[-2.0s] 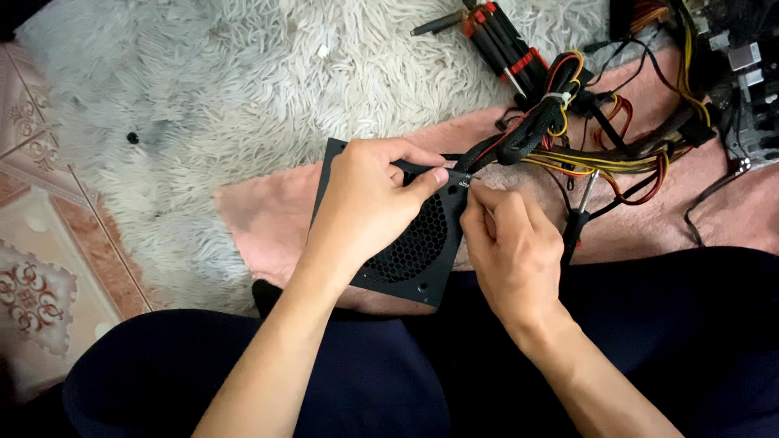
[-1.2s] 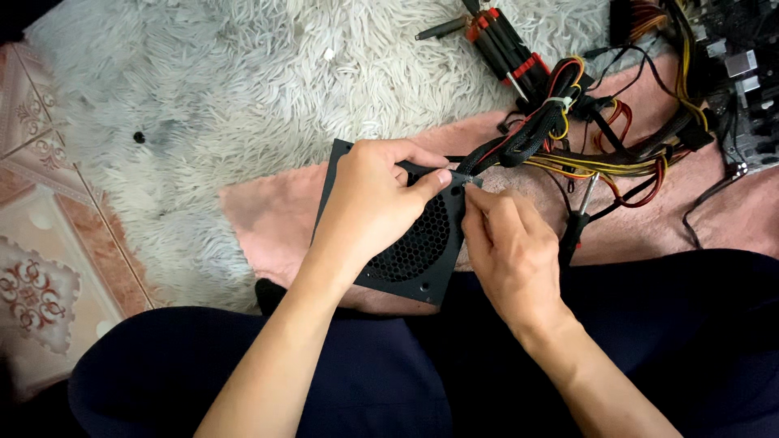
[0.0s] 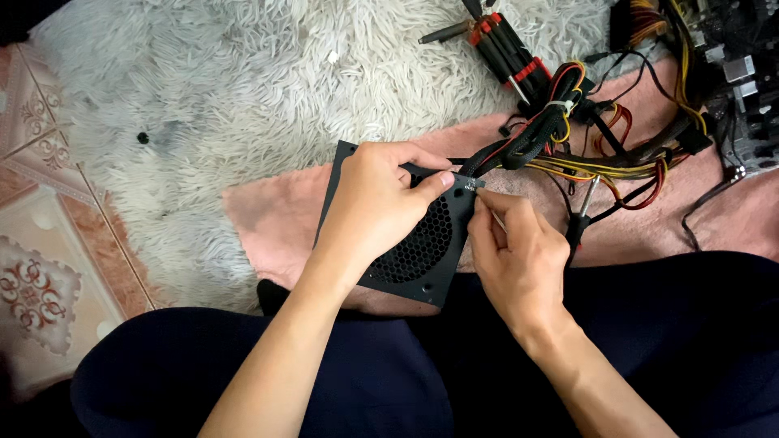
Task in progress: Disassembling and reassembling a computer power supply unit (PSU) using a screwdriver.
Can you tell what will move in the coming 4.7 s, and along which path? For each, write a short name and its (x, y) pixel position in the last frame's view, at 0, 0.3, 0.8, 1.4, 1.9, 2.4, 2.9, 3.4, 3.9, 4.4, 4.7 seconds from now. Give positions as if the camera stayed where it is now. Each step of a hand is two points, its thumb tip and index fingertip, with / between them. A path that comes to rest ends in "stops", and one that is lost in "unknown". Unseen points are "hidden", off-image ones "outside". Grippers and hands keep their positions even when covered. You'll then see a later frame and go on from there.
thin silver precision screwdriver: (495, 217) (499, 215) (494, 212) (493, 209) (498, 212) (503, 211) (503, 214) (501, 214) (529, 207) (511, 202) (502, 199)
left hand: (440, 180)/(447, 168) (441, 179)/(447, 166) (441, 180)/(447, 166) (443, 177)/(448, 164) (440, 178)/(446, 165) (442, 178)/(445, 165) (445, 177)/(447, 164) (443, 180)/(446, 166) (463, 183)/(448, 165) (458, 172)/(452, 166) (481, 179)/(457, 179)
right hand: (484, 207)/(478, 194) (484, 202)/(481, 192) (478, 200)/(473, 189) (478, 198)/(473, 188) (484, 200)/(480, 190) (489, 195)/(490, 183) (482, 198)/(482, 190) (480, 196)/(481, 189) (503, 184)/(507, 178) (523, 191)/(519, 199) (517, 189)/(501, 211)

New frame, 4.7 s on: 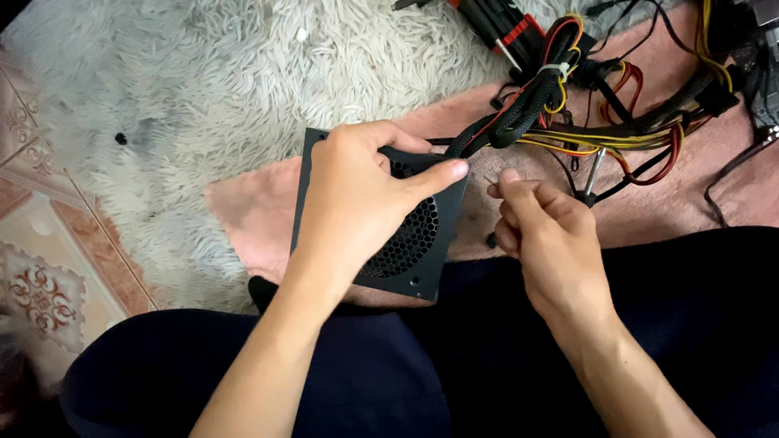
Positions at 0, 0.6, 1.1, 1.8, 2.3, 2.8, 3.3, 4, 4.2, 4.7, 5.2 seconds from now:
thin silver precision screwdriver: (493, 184) (486, 185) (486, 185) (512, 205) (471, 194) (469, 188) hidden hidden hidden (482, 219) (482, 219)
small black-handled screwdriver: (587, 195) (587, 195) (587, 195) (587, 195) (587, 195) (587, 195) (587, 195) (587, 195) (587, 195) (587, 195) (574, 205)
left hand: (460, 166)/(436, 166) (434, 154)/(430, 168) (454, 158)/(434, 166) (433, 148)/(433, 163) (433, 152)/(435, 162) (436, 153)/(438, 160) (463, 167)/(453, 158) (498, 126)/(487, 158) (535, 179)/(605, 182) (108, 204)/(66, 205) (82, 187)/(64, 164)
right hand: (509, 172)/(492, 197) (492, 198)/(478, 181) (485, 196)/(482, 199) (486, 191)/(486, 198) (468, 199)/(473, 217) (468, 193)/(470, 209) (488, 194)/(487, 207) (565, 238)/(558, 217) (631, 288)/(602, 271) (584, 255)/(577, 236) (563, 224)/(581, 211)

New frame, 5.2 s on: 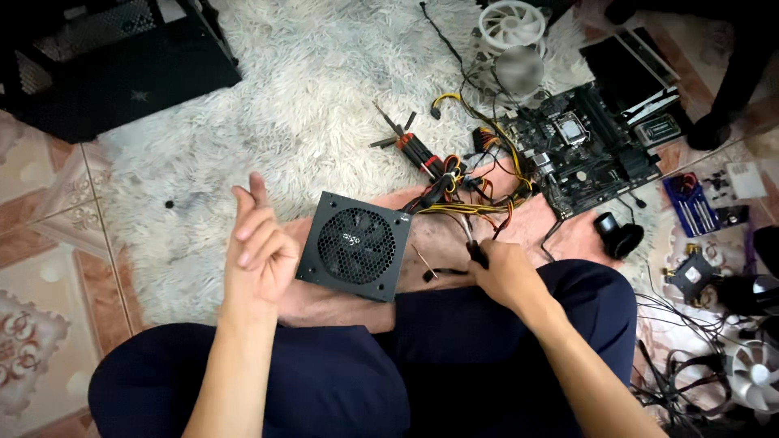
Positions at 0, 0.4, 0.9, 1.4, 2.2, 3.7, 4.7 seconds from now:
small black-handled screwdriver: (476, 251) (452, 232) (425, 211) (415, 214) (390, 202) (403, 207) (409, 214)
left hand: (238, 191)/(255, 172) (246, 225)/(263, 219) (256, 203)/(272, 221) (382, 117)/(389, 143) (390, 120)/(396, 146) (384, 121)/(395, 147) (387, 122)/(382, 151)
right hand: (472, 262)/(481, 257) (442, 238)/(438, 223) (414, 218)/(420, 216) (408, 218)/(414, 227) (395, 203)/(396, 214) (407, 214)/(412, 226) (435, 222)/(432, 226)

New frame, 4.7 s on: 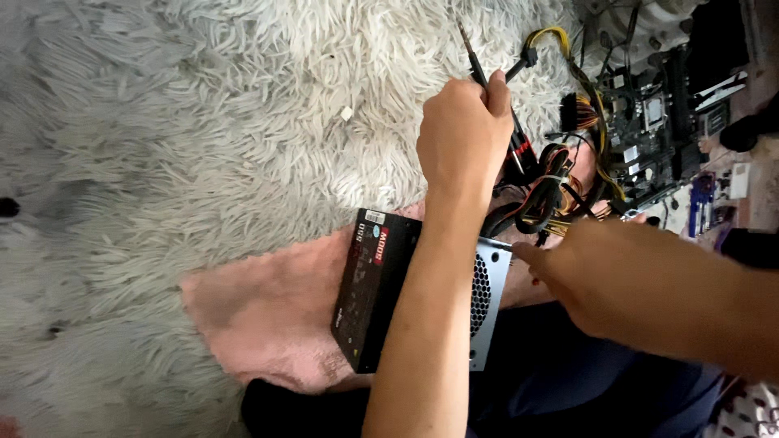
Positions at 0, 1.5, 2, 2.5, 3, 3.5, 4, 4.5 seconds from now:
black power supply unit with cables: (416, 292) (416, 292) (416, 292) (416, 292) (416, 292) (416, 292) (416, 292) (449, 313)
small black-handled screwdriver: (516, 249) (569, 168) (502, 167) (441, 166) (385, 165) stops
red and black multi-bit screwdriver: (520, 151) (520, 151) (520, 151) (674, 129) outside outside outside (645, 373)
left hand: (497, 74)/(484, 134) (462, 22)/(488, 71) (389, 27)/(423, 58) outside outside/(768, 374) outside (577, 366)/outside (466, 248)/(401, 308)
right hand: (568, 277)/(543, 267) (565, 186)/(558, 185) (483, 149)/(525, 81) (618, 143)/(651, 62) outside outside/(576, 425) (659, 391)/(609, 348) (595, 326)/(539, 291)

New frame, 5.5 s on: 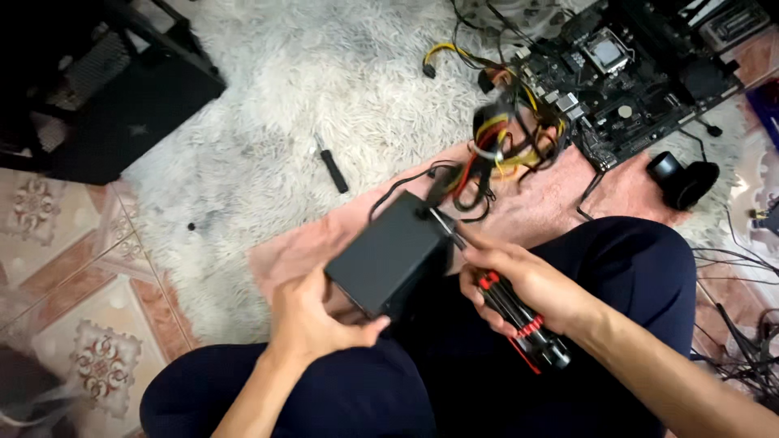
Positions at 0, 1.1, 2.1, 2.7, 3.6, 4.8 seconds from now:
black power supply unit with cables: (392, 258) (391, 283) (392, 277) (394, 269) (400, 273) (411, 254)
red and black multi-bit screwdriver: (517, 316) (505, 366) (531, 332) (524, 336) (510, 321) (540, 346)
left hand: (381, 325)/(334, 250) (405, 250)/(365, 246) (315, 210)/(357, 234) (348, 208)/(360, 218) (394, 222)/(390, 210) (435, 253)/(409, 218)
right hand: (468, 258)/(444, 225) (450, 296)/(425, 264) (473, 276)/(446, 253) (460, 277)/(434, 252) (440, 261)/(414, 237) (478, 280)/(447, 257)

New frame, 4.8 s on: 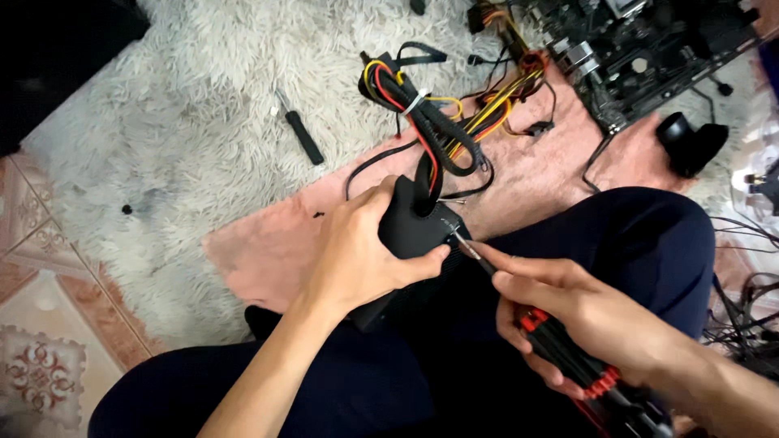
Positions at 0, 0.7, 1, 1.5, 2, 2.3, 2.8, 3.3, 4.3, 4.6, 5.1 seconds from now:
black power supply unit with cables: (408, 243) (416, 245) (422, 246) (438, 253) (432, 257) (439, 260) (434, 263) (432, 263) (390, 259) (381, 253) (367, 262)
red and black multi-bit screwdriver: (575, 359) (581, 356) (592, 351) (609, 345) (599, 358) (636, 346) (583, 365) (622, 358) outside (436, 18) (371, 59)
left hand: (445, 249)/(409, 205) (451, 249)/(405, 183) (456, 249)/(404, 181) (473, 254)/(419, 186) (471, 258)/(421, 185) (481, 260)/(428, 206) (484, 267)/(425, 193) (484, 269)/(421, 190) (409, 250)/(366, 182) (398, 246)/(360, 185) (392, 256)/(363, 179)
right hand: (498, 281)/(454, 249) (506, 282)/(467, 241) (511, 288)/(474, 234) (534, 285)/(506, 239) (529, 284)/(510, 315) (553, 308)/(537, 267) (525, 289)/(505, 315) (536, 304)/(532, 287) (360, 5)/(363, 9) (293, 80)/(313, 75) (286, 31)/(316, 14)

